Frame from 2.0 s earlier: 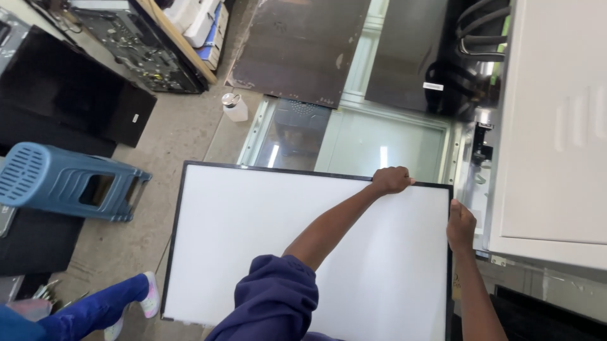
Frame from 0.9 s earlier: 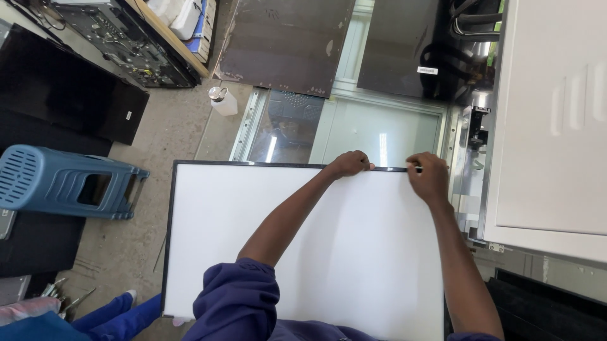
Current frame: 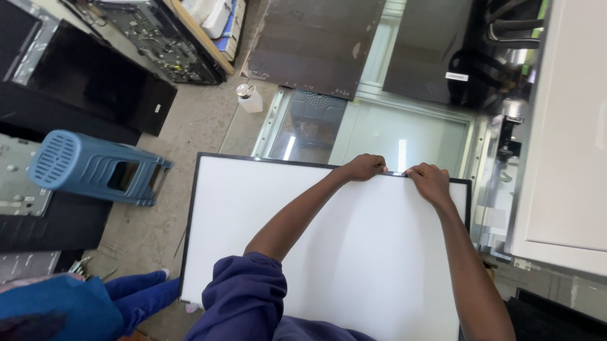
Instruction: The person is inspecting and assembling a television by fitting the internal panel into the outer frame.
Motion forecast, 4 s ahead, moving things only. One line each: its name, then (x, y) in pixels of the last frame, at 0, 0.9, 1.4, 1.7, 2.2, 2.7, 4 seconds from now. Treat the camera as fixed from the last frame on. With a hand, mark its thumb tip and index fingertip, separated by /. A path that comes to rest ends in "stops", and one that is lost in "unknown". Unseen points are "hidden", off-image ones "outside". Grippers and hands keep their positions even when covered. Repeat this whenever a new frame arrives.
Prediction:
flat-screen TV panel with white face and black frame: (324, 242) (334, 242) (308, 239) (297, 234) (300, 246) (303, 237) (311, 236)
left hand: (388, 167)/(381, 169) (233, 160)/(222, 156) (193, 194)/(198, 201) (187, 224)/(197, 233) (194, 221)/(197, 232) (192, 210)/(196, 221) (195, 190)/(198, 195)
right hand: (405, 165)/(405, 174) (407, 173)/(411, 177) (282, 155)/(289, 154) (259, 153)/(268, 153) (269, 153)/(276, 155) (373, 236)/(388, 223) outside/(462, 327)

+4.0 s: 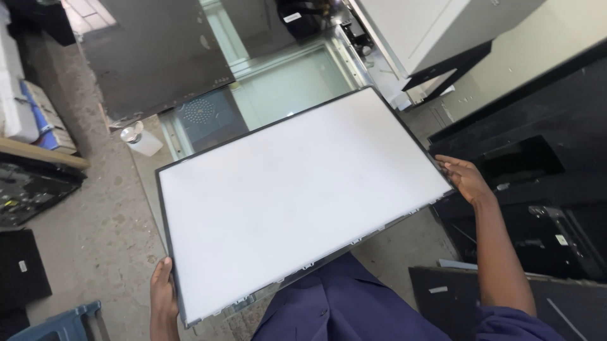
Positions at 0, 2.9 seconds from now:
flat-screen TV panel with white face and black frame: (302, 194) (298, 177)
left hand: (170, 256)/(176, 261) (198, 321)/(194, 321)
right hand: (443, 163)/(435, 157) (431, 164)/(419, 158)

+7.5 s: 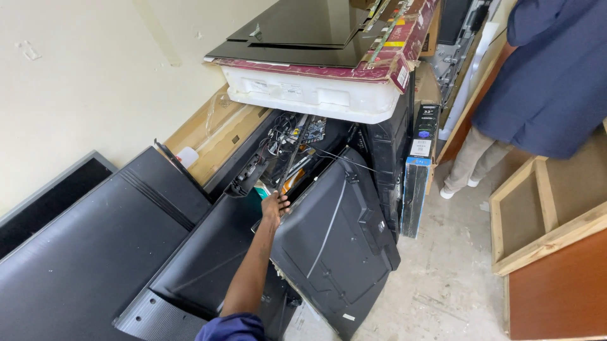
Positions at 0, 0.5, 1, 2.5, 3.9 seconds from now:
long thin black bezel strip: (295, 152) (286, 164) (270, 221) outside outside
left hand: (277, 192)/(283, 194) (257, 217)/(264, 221) (237, 308)/(240, 325) outside outside

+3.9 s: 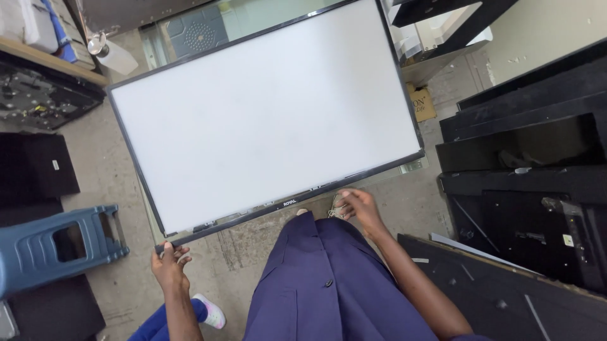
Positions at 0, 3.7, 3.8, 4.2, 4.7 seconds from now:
flat-screen TV panel with white face and black frame: (270, 118) (265, 126) (274, 123) (285, 119) (268, 123)
left hand: (168, 241)/(167, 243) (168, 243)/(162, 237) (169, 240)/(164, 236) (180, 239)/(172, 236) (171, 238)/(165, 232)

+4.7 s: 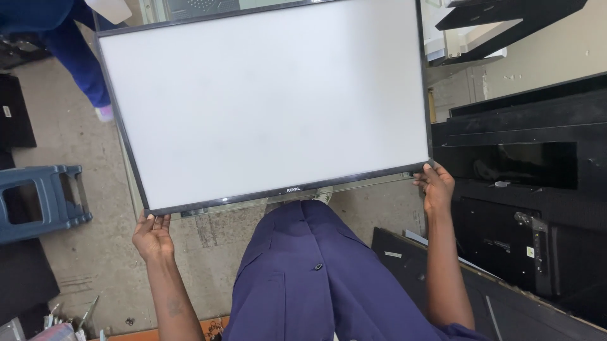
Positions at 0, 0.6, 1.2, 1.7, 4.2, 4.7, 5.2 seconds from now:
flat-screen TV panel with white face and black frame: (275, 106) (273, 103) (274, 105) (276, 105) (292, 139) (223, 107) (245, 79)
long thin black bezel strip: (293, 189) (291, 188) (291, 188) (292, 191) (285, 120) (204, 53) (242, 5)
left hand: (152, 217)/(145, 208) (151, 218)/(144, 212) (152, 217)/(148, 211) (148, 214)/(148, 209) outside (80, 81)/(42, 24) (120, 17)/outside

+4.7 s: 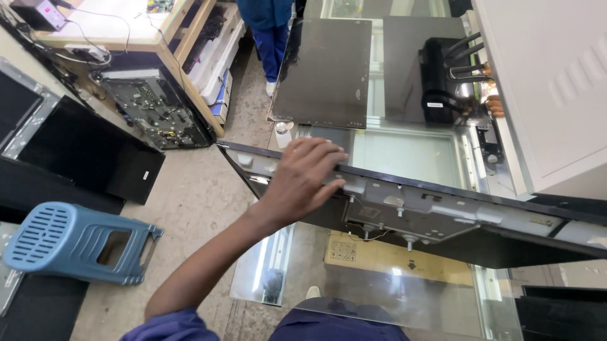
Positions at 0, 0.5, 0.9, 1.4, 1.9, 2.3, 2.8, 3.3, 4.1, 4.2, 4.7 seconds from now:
flat-screen TV panel with white face and black frame: (422, 213) (407, 202) (403, 193) (393, 191) (381, 193) (375, 189) (368, 189) (373, 188) (383, 185) (382, 186) (389, 189)
long thin black bezel strip: (422, 186) (421, 167) (410, 157) (397, 153) (382, 148) (378, 148) (373, 148) (378, 149) (389, 146) (389, 147) (397, 151)
left hand: (343, 182)/(348, 158) (361, 159)/(364, 151) (366, 152)/(371, 145) (368, 151)/(371, 143) (329, 139)/(328, 131) (301, 131)/(309, 125) (280, 124)/(291, 130) (299, 136)/(296, 129) (296, 130)/(293, 127) (296, 131)/(292, 127) (383, 161)/(385, 140)

